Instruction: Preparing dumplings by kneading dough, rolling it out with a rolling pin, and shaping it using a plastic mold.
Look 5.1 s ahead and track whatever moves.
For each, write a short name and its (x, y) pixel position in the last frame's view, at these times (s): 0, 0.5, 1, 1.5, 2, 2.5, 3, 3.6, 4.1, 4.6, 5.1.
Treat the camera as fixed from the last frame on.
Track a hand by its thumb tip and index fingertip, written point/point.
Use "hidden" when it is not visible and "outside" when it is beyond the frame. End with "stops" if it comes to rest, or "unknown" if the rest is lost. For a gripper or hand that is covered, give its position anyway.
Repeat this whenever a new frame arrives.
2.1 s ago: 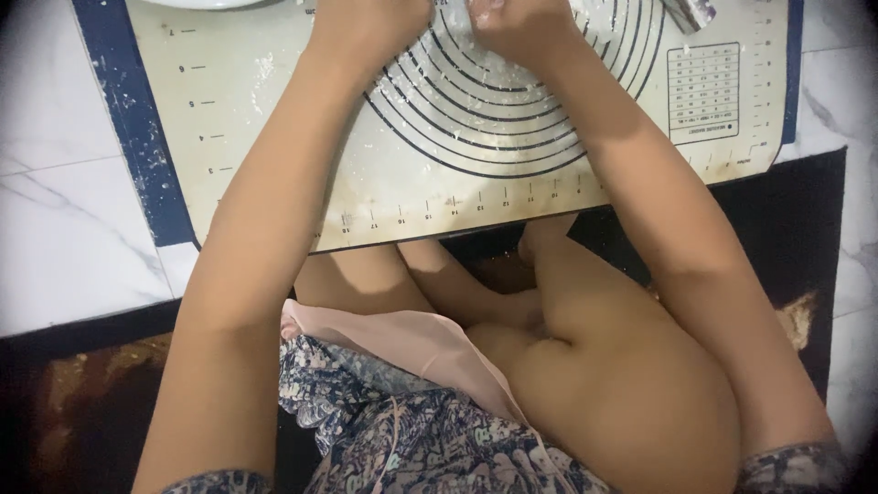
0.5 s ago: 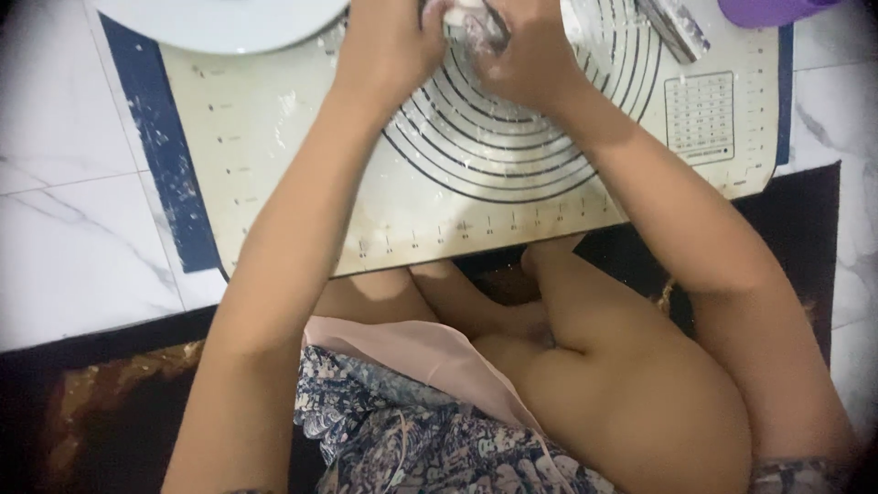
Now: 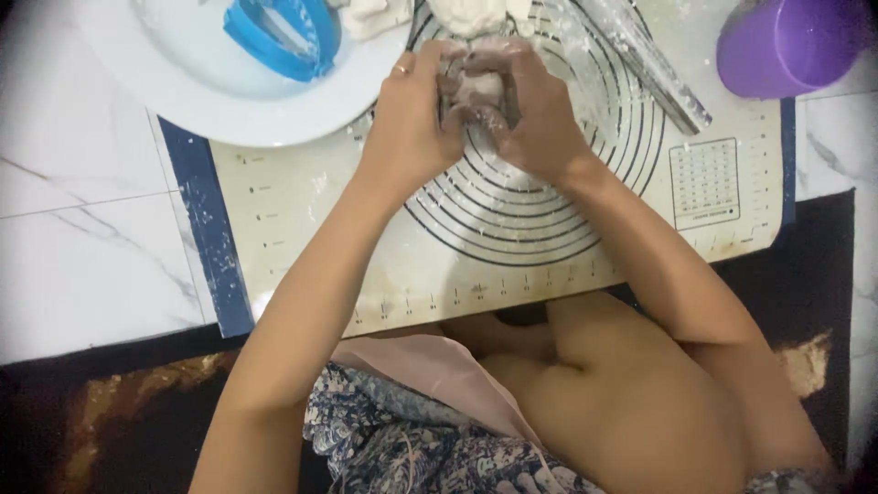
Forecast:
small piece of white dough: (480, 88) (463, 77) (482, 107) (474, 106) (459, 105) (470, 97) (465, 97) (477, 125) (473, 123) (464, 116) (459, 105)
left hand: (449, 117)/(457, 48) (447, 102)/(453, 51) (463, 139)/(457, 81) (464, 125)/(457, 72) (453, 123)/(455, 71) (460, 103)/(447, 60) (468, 125)/(451, 63) (461, 138)/(460, 94) (460, 140)/(462, 90) (453, 128)/(453, 68) (460, 117)/(449, 71)
right hand: (473, 112)/(467, 74) (483, 106)/(463, 83) (496, 124)/(482, 93) (478, 125)/(478, 100) (490, 118)/(465, 92) (472, 124)/(467, 82) (481, 103)/(469, 89) (516, 145)/(478, 104) (502, 141)/(480, 114) (485, 122)/(465, 108) (483, 120)/(465, 93)

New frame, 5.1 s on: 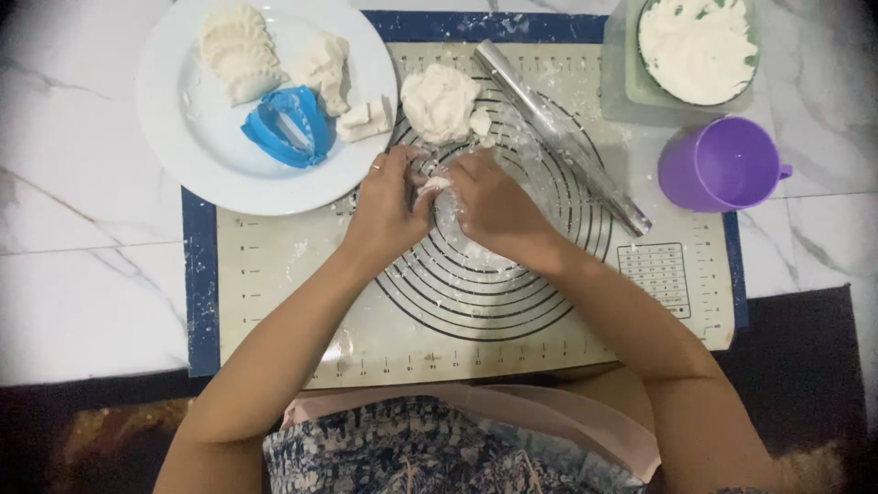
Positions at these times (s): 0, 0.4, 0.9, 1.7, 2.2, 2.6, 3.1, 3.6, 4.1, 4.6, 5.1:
small piece of white dough: (435, 184) (448, 193) (442, 192) (446, 176) (439, 212) (437, 178) (457, 184) (449, 198) (446, 191) (447, 198) (451, 206)
left hand: (435, 195)/(425, 157) (436, 199)/(429, 159) (447, 215)/(434, 153) (408, 174)/(410, 140) (399, 168)/(406, 138) (397, 164)/(401, 137) (416, 177)/(422, 154) (431, 219)/(430, 189) (433, 199)/(439, 187) (435, 211)/(434, 199) (439, 221)/(434, 197)
right hand: (457, 197)/(442, 173) (464, 208)/(450, 178) (465, 210)/(442, 181) (458, 175)/(446, 162) (463, 227)/(448, 216) (451, 180)/(444, 177) (472, 191)/(464, 187) (460, 209)/(447, 183) (460, 203)/(445, 179) (483, 207)/(456, 198) (462, 214)/(461, 197)

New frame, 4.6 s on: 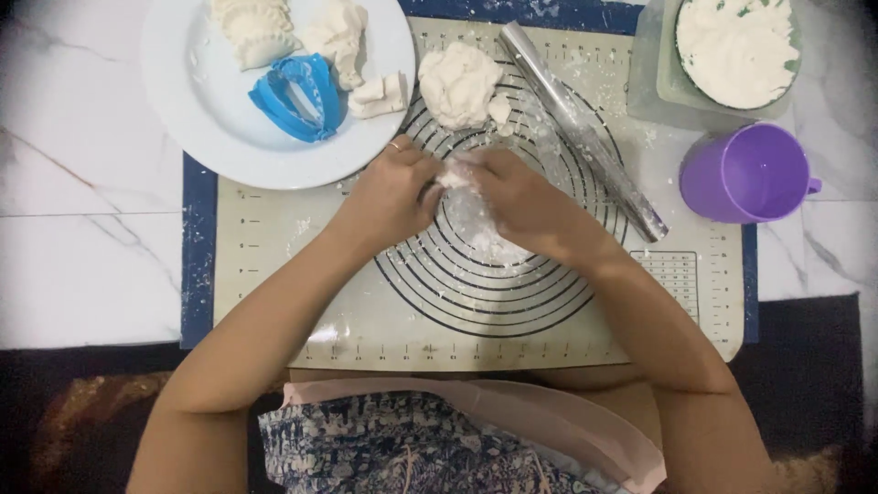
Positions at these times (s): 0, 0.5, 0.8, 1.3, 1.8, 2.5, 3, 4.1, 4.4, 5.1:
small piece of white dough: (453, 177) (457, 186) (454, 182) (464, 178) (464, 178) (454, 164) (465, 188) (469, 162) (468, 171) (462, 170)
left hand: (440, 189)/(440, 177) (443, 201)/(440, 175) (446, 193)/(443, 180) (445, 178)/(449, 160) (455, 208)/(445, 132) (458, 185)/(444, 129) (460, 213)/(454, 165) (448, 182)/(453, 172) (446, 177)/(450, 165) (460, 192)/(447, 133)
right hand: (489, 189)/(462, 177) (468, 196)/(468, 177) (463, 186)/(464, 175) (488, 189)/(470, 172) (472, 195)/(462, 162) (478, 178)/(460, 156) (503, 199)/(480, 184) (487, 187)/(475, 157) (513, 198)/(471, 165) (484, 189)/(460, 155)

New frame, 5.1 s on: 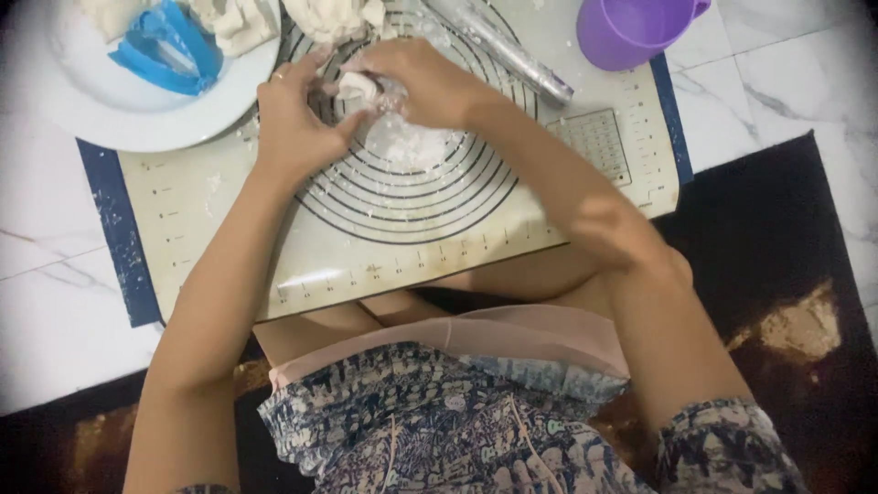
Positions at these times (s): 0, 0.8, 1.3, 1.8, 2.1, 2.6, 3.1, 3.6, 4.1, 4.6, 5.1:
small piece of white dough: (358, 89) (357, 98) (358, 101) (369, 93) (368, 98) (372, 98) (374, 101) (371, 98) stops
left hand: (364, 112)/(327, 52) (354, 109)/(332, 66) (359, 103)/(334, 70) (363, 124)/(351, 84) (366, 117)/(355, 94) (361, 110)/(358, 94) (361, 121)/(340, 67) (370, 122)/(345, 60) (372, 129)/(350, 67) (369, 114)/(345, 58) (363, 117)/(352, 85)
right hand: (390, 106)/(349, 72) (388, 105)/(348, 85) (399, 115)/(353, 90) (379, 115)/(365, 72) (376, 109)/(371, 85) (382, 110)/(378, 92) (387, 115)/(364, 83) (392, 104)/(362, 81) (380, 110)/(378, 97) (380, 107)/(368, 85) (376, 106)/(377, 79)

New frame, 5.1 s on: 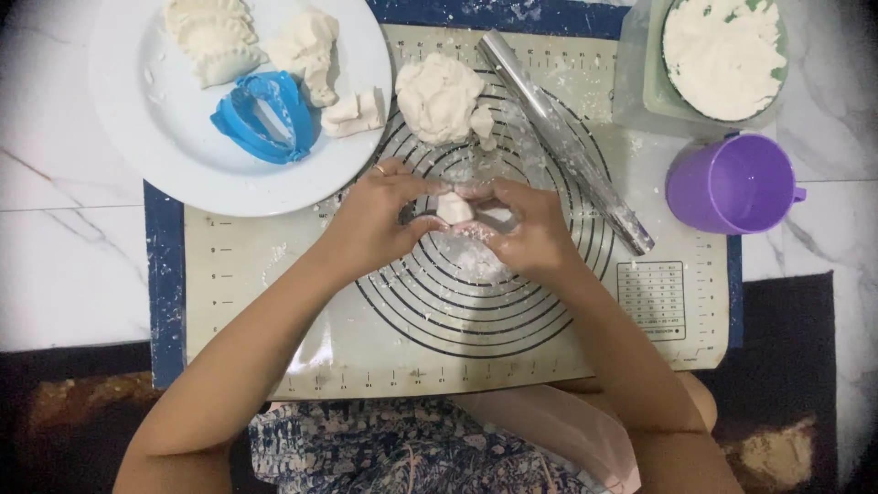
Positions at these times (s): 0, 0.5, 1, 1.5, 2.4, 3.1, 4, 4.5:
left hand: (441, 228)/(439, 194) (446, 215)/(440, 201) (445, 225)/(439, 194) (464, 227)/(457, 214) (455, 225)/(451, 201) (443, 211)/(445, 186) (368, 194)/(331, 145) (327, 183)/(292, 116)
right hand: (459, 226)/(467, 199) (458, 207)/(458, 200) (473, 219)/(470, 203) (468, 222)/(475, 216) (468, 215)/(471, 200) (475, 214)/(470, 193) (453, 169)/(474, 106) (362, 180)/(398, 93)

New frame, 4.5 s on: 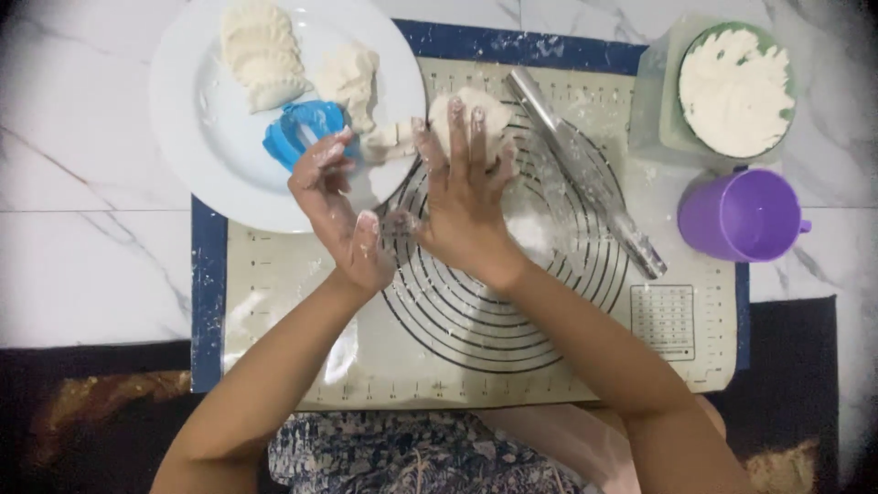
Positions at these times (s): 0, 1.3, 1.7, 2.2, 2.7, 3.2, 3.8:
small piece of white dough: hidden (489, 276) (507, 258) stops
metal rolling pin: (587, 173) (532, 186) (479, 269) (485, 235) (479, 244) (481, 269) (485, 270)
left hand: (368, 210)/(338, 144) (489, 289)/(488, 256) (500, 252)/(465, 177) (495, 188)/(444, 110) (490, 201)/(435, 124) (500, 251)/(442, 163) (508, 273)/(460, 180)
right hand: (388, 198)/(429, 117) (581, 257)/(592, 226) (517, 290)/(515, 258) (515, 205)/(547, 134) (514, 223)/(549, 144) (515, 252)/(552, 180) (516, 267)/(552, 196)

